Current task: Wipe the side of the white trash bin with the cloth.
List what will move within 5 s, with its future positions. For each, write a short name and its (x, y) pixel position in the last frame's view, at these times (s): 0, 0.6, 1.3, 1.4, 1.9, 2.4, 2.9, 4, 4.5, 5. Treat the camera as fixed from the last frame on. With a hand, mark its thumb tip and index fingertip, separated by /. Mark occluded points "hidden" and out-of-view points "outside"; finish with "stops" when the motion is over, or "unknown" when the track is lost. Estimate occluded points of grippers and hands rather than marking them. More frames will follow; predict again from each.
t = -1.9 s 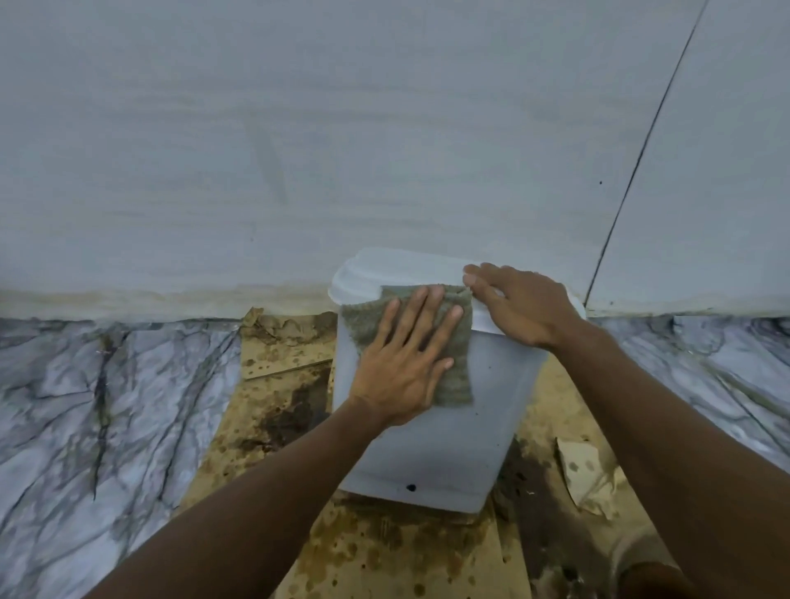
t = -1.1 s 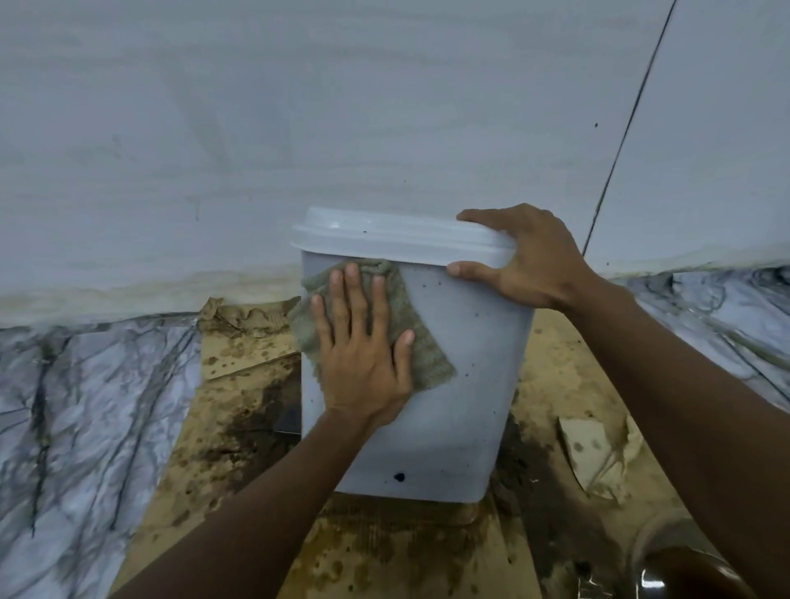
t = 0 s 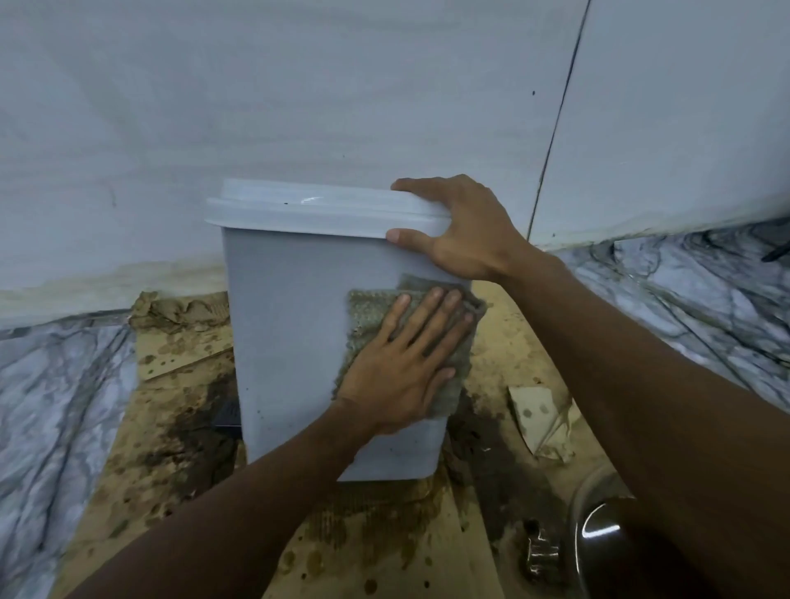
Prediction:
grey-green cloth: (410, 346) (407, 333) (383, 325) (402, 360) (351, 342) (320, 388) (302, 410) (306, 356) (354, 294) (417, 336)
left hand: (453, 360)/(462, 305) (453, 346)/(450, 290) (427, 334)/(419, 277) (447, 375)/(448, 320) (386, 351)/(378, 294) (352, 406)/(361, 351) (322, 405)/(285, 363) (324, 338)/(264, 315) (391, 274)/(337, 240) (465, 349)/(465, 296)

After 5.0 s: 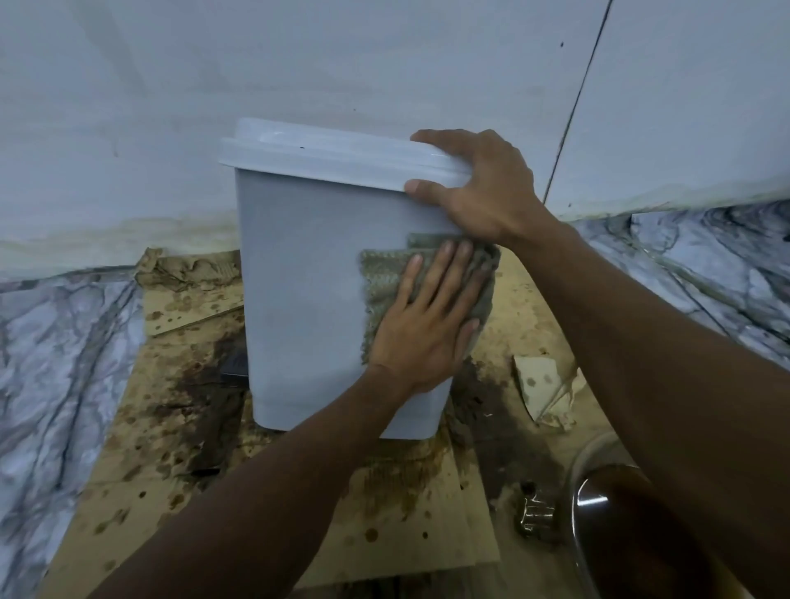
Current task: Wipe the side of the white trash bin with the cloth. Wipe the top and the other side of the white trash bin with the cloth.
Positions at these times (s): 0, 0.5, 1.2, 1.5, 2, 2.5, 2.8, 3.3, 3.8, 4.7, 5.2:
white trash bin: (352, 279) (355, 284) (360, 309) (340, 341) (348, 359) (339, 358) (341, 354) (347, 353) (352, 355) (358, 348) (352, 349)
grey-green cloth: (426, 296) (383, 366) (197, 225) (290, 167) (223, 231) (234, 240) (256, 242) (308, 243) (332, 257) (323, 237) (283, 208)
left hand: (475, 312)/(478, 257) (420, 377)/(422, 326) (136, 206)/(139, 193) (292, 138)/(306, 137) (218, 285)/(227, 184) (231, 289)/(241, 190) (243, 281)/(259, 193) (343, 283)/(347, 205) (372, 305)/(363, 206) (339, 258)/(349, 199) (301, 210)/(300, 176)
right hand: (404, 173)/(415, 128) (407, 181)/(418, 133) (406, 212)/(417, 159) (391, 276)/(411, 213) (373, 341)/(364, 208) (374, 334)/(372, 208) (374, 330)/(371, 208) (381, 331)/(398, 193) (379, 333)/(402, 193) (382, 315)/(408, 184) (380, 332)/(401, 191)

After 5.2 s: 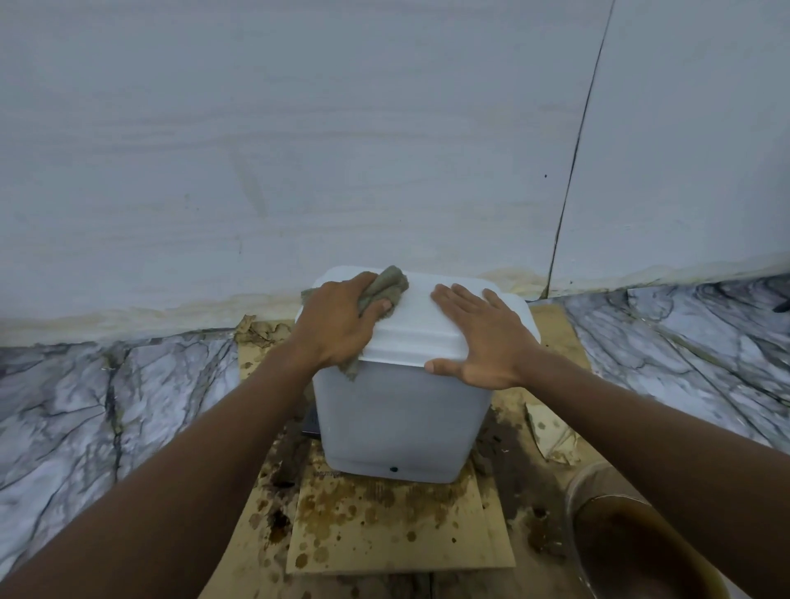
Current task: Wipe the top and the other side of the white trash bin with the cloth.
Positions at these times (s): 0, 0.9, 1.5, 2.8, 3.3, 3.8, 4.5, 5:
white trash bin: (407, 371) (405, 363) (405, 391) (411, 360) (411, 374) (419, 382) (399, 383) (398, 384)
grey-green cloth: (374, 294) (367, 298) (356, 333) (372, 275) (375, 281) (414, 305) (402, 302) (378, 319)
left hand: (384, 296)/(382, 278) (381, 301)/(367, 293) (372, 349)/(353, 304) (391, 277)/(383, 276) (396, 291)/(387, 267) (434, 314)/(422, 278) (413, 316)/(402, 279) (391, 324)/(391, 292)
right hand: (423, 360)/(435, 284) (419, 348)/(431, 277) (410, 400)/(428, 311) (423, 356)/(434, 282) (374, 401)/(421, 318) (442, 420)/(439, 335) (388, 435)/(399, 345) (394, 403)/(398, 335)

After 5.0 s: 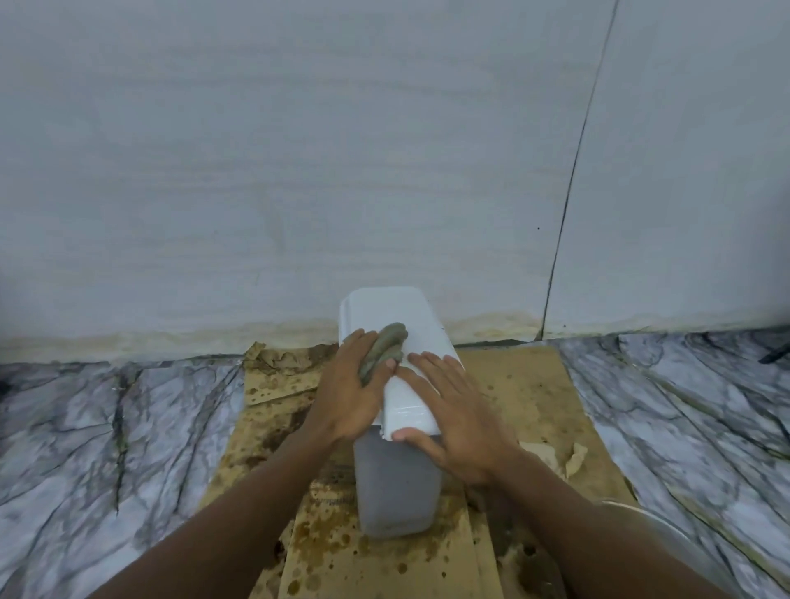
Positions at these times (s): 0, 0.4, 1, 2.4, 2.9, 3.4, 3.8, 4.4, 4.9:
white trash bin: (397, 408) (392, 382) (391, 360) (385, 354) stops
grey-green cloth: (383, 350) (353, 288) (384, 326) (400, 364) (404, 359) (389, 360) (390, 420) (392, 440) (392, 321)
left hand: (394, 354)/(395, 326) (354, 287)/(359, 280) (397, 342)/(388, 309) (412, 390)/(426, 355) (420, 383)/(428, 348) (400, 378)/(406, 342) (390, 444)/(410, 410) (389, 469)/(412, 434) (396, 335)/(395, 302)
right hand: (394, 424)/(399, 365) (379, 316)/(387, 286) (376, 267)/(384, 258) (378, 273)/(386, 256) (374, 274)/(382, 257) (371, 273)/(379, 257) (378, 271)/(385, 256) stops

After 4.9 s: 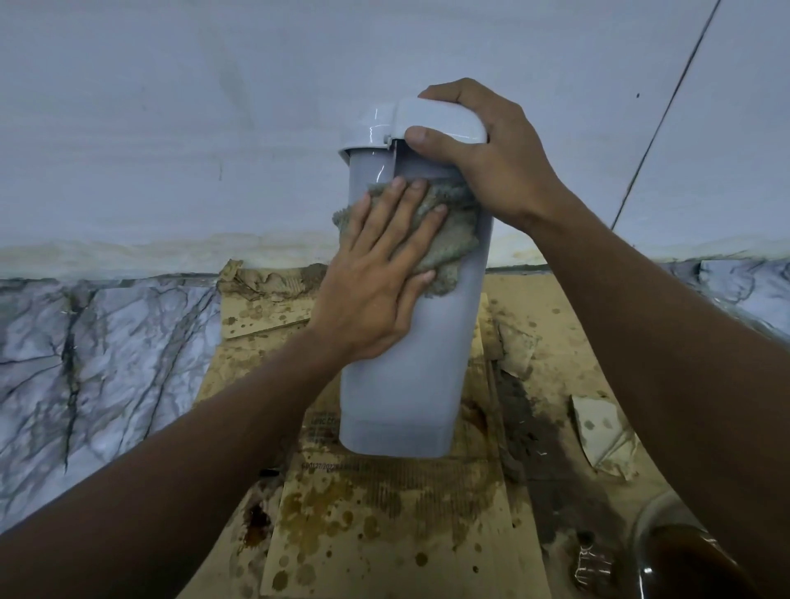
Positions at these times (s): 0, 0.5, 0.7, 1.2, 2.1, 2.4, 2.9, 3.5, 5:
white trash bin: (412, 282) (416, 278) (417, 279) (414, 276) (416, 282) (414, 279) (410, 290) (413, 288) (411, 298)
grey-green cloth: (420, 231) (413, 402) (410, 280) (383, 370) (444, 260) (440, 390) (427, 288) (413, 388) (348, 199)
left hand: (426, 255)/(428, 195) (403, 443)/(442, 400) (405, 303)/(405, 245) (393, 392)/(351, 337) (485, 291)/(489, 228) (462, 439)/(476, 386) (439, 314)/(454, 255) (411, 420)/(440, 371) (330, 179)/(316, 148)

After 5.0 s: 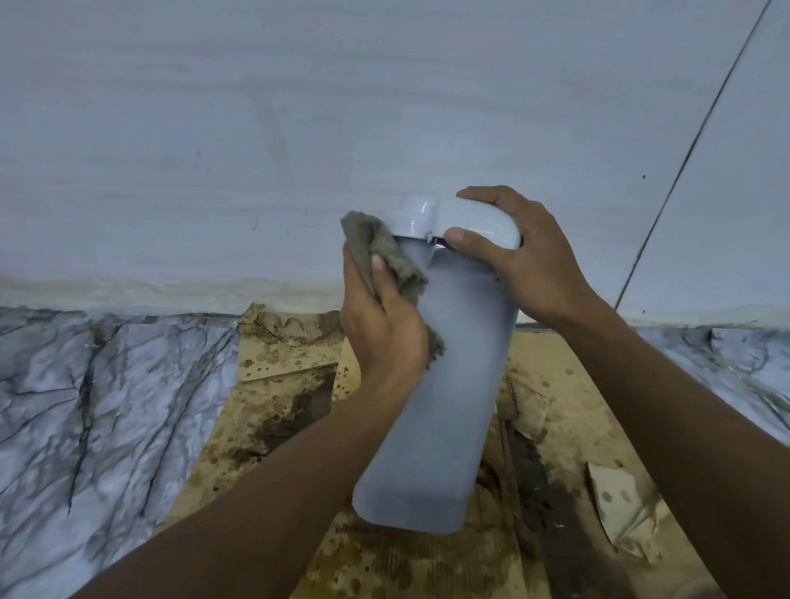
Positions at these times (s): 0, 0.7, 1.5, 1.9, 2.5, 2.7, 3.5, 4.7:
white trash bin: (442, 364) (438, 431) (455, 431) (451, 421) (462, 430) (454, 413) (460, 445) (443, 433)
grey-green cloth: (388, 269) (419, 302) (455, 395) (476, 458) (475, 394) (452, 366) (309, 362) (337, 355)
left hand: (374, 252)/(362, 223) (413, 303)/(420, 297) (473, 390)/(453, 329) (564, 550)/(522, 452) (491, 431)/(492, 362) (457, 378)/(469, 326) (311, 378)/(323, 310) (340, 382)/(342, 309)
right hand: (454, 223)/(460, 197) (450, 465)/(456, 350) (425, 307)/(404, 271) (434, 310)/(414, 275) (480, 285)/(473, 259) (471, 270)/(469, 250) (440, 325)/(492, 301) (516, 333)/(495, 294)

